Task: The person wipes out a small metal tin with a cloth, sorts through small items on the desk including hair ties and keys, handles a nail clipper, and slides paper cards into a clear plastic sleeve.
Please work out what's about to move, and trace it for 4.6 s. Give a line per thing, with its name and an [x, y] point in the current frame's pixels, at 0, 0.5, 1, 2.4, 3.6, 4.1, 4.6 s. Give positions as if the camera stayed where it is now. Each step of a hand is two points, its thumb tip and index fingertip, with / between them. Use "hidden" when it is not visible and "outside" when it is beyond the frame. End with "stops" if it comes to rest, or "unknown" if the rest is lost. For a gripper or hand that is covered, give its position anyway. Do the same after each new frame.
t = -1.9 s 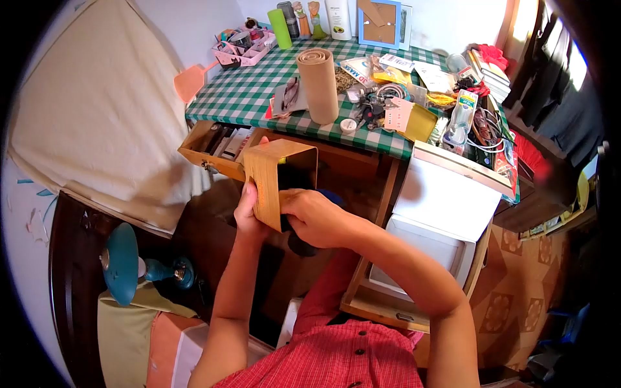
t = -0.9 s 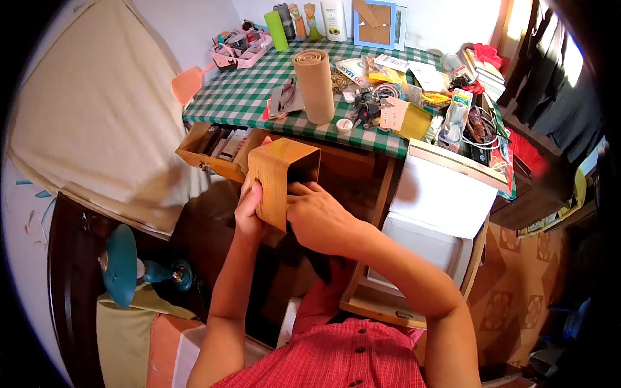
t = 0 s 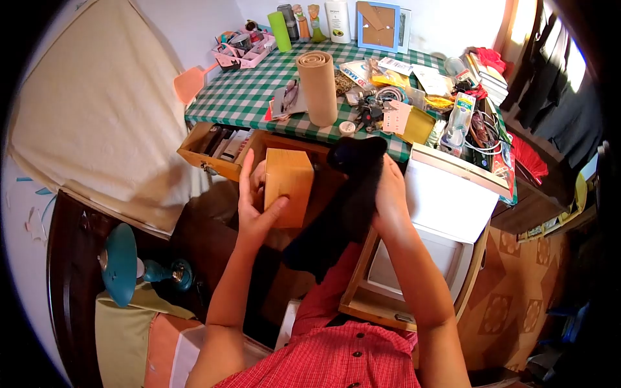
gold rectangular metal tin: [288, 184] [275, 191] [287, 191] [292, 196] [286, 189] [344, 180] [340, 179]
dark gray and blue cloth: [342, 204] [314, 223] [326, 196] [323, 200] [375, 142] [479, 49] [455, 121]
left hand: [288, 199]/[255, 151] [316, 230]/[266, 167] [289, 207]/[240, 155] [274, 182]/[275, 152] [274, 202]/[268, 182] [339, 204]/[321, 171] [339, 206]/[318, 171]
right hand: [374, 150]/[354, 144] [298, 169]/[293, 171] [349, 147]/[335, 164] [312, 164]/[315, 147] [382, 89]/[377, 84] outside [433, 105]/[428, 89]

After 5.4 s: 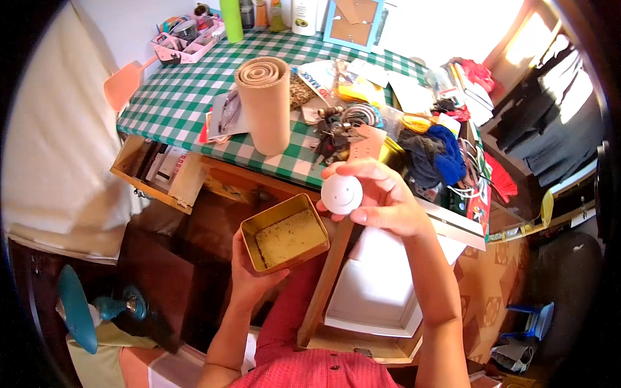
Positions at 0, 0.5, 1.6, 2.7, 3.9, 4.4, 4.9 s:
gold rectangular metal tin: [284, 234] [325, 271] [340, 301] [318, 215] [320, 198] [320, 184] [311, 189]
small round white container: [342, 193] [420, 276] [444, 326] [403, 125] [393, 151] stops
bunch of keys with black heads: [332, 146] [332, 146] [332, 146] [332, 146] [332, 151] [345, 113] [304, 184]
left hand: [291, 272]/[253, 224] [324, 311]/[289, 252] [335, 338]/[304, 284] [317, 248]/[286, 202] [315, 228]/[287, 179] [311, 215]/[285, 172] [312, 214]/[285, 164]
right hand: [356, 220]/[336, 168] [416, 303]/[435, 268] [459, 324]/[456, 301] [401, 116]/[402, 114] [330, 136]/[337, 128] [369, 103]/[362, 107] [312, 175]/[313, 166]

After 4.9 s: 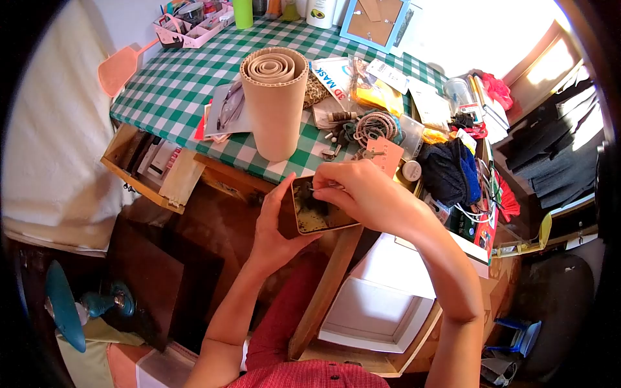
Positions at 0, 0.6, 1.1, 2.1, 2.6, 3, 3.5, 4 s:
gold rectangular metal tin: [318, 206] [319, 205] [326, 205] [337, 216] stops
bunch of keys with black heads: [312, 202] [315, 201] [323, 212] [331, 220] stops
bunch of keys with dark fobs: [343, 128] [343, 128] [343, 128] [343, 128] [335, 129] [340, 127] [367, 112] [391, 91]
left hand: [317, 232]/[291, 175] [323, 233]/[296, 177] [321, 233]/[295, 179] [324, 237]/[304, 185] [328, 239]/[304, 183] unknown
right hand: [323, 194]/[325, 184] [324, 202]/[326, 189] [356, 209]/[349, 194] [344, 198]/[343, 193] [351, 140]/[338, 133] [354, 142]/[345, 132] [377, 105]/[377, 103] [414, 74]/[411, 76]

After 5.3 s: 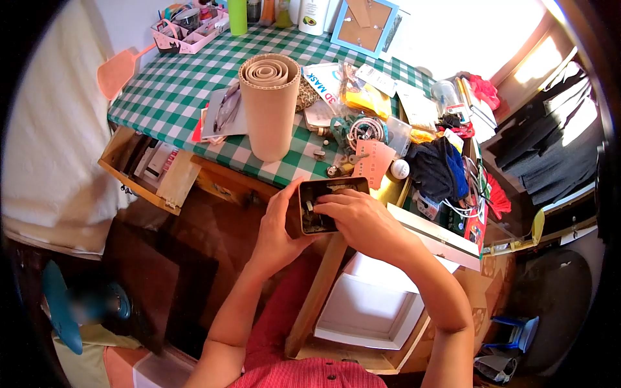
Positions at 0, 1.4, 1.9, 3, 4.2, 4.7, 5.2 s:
gold rectangular metal tin: [330, 205] [329, 217] [328, 218] [323, 218] [324, 218] [323, 214] [327, 222]
keys with brass keychain: [343, 167] [341, 167] [353, 138] [327, 206] [334, 217] hidden hidden
left hand: [320, 232]/[301, 179] [318, 239]/[296, 188] [316, 240]/[296, 189] [319, 240]/[296, 189] [315, 240]/[287, 191] [317, 242]/[289, 189] [317, 247]/[294, 196]
right hand: [339, 216]/[323, 207] [363, 167]/[358, 158] [360, 140]/[359, 128] [332, 207]/[330, 200] [344, 192]/[345, 189] [338, 240]/[317, 231] [347, 179]/[334, 165]

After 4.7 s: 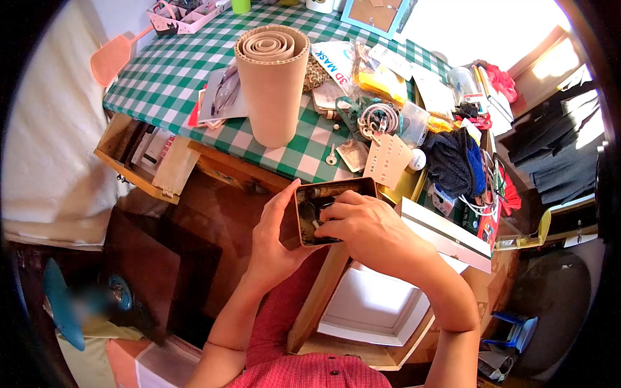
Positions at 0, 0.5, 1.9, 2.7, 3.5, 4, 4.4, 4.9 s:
gold rectangular metal tin: [332, 210] [336, 219] [337, 214] [340, 203] [341, 202] [343, 200] [346, 182] [347, 166]
silver nail clipper: hidden hidden hidden hidden [392, 115] [395, 128] [393, 152] [355, 250]
left hand: [324, 240]/[295, 181] [324, 244]/[300, 189] [325, 240]/[298, 181] [328, 229]/[301, 170] [326, 231]/[304, 172] [326, 229]/[304, 168] [326, 214]/[306, 153] [362, 266]/[361, 225]
right hand: [348, 239]/[325, 229] [362, 173]/[348, 156] [403, 142]/[400, 134] [371, 181]/[367, 178] [393, 115]/[394, 109] [400, 142]/[396, 129] [403, 164]/[401, 148] [374, 261]/[371, 247]

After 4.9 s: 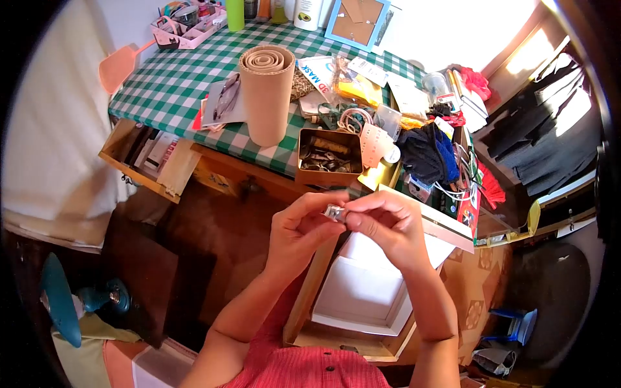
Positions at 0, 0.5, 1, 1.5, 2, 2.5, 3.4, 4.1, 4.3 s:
silver nail clipper: [336, 213] [351, 263] [368, 294] [371, 303] [319, 311] [307, 309] [292, 318] [272, 315] [269, 313]
left hand: [343, 230]/[339, 193] [350, 270]/[350, 252] [367, 298]/[372, 282] [359, 309]/[363, 298] [321, 319]/[325, 306] [287, 317]/[291, 298] [271, 321]/[281, 312] [253, 317]/[262, 307] [249, 315]/[259, 306]
right hand: [351, 220]/[348, 209] [365, 264]/[357, 261] [382, 298]/[382, 289] [390, 305]/[392, 301] [334, 329]/[331, 322] [322, 312]/[309, 296] [303, 323]/[300, 309] [285, 319]/[281, 306] [284, 316]/[280, 308]

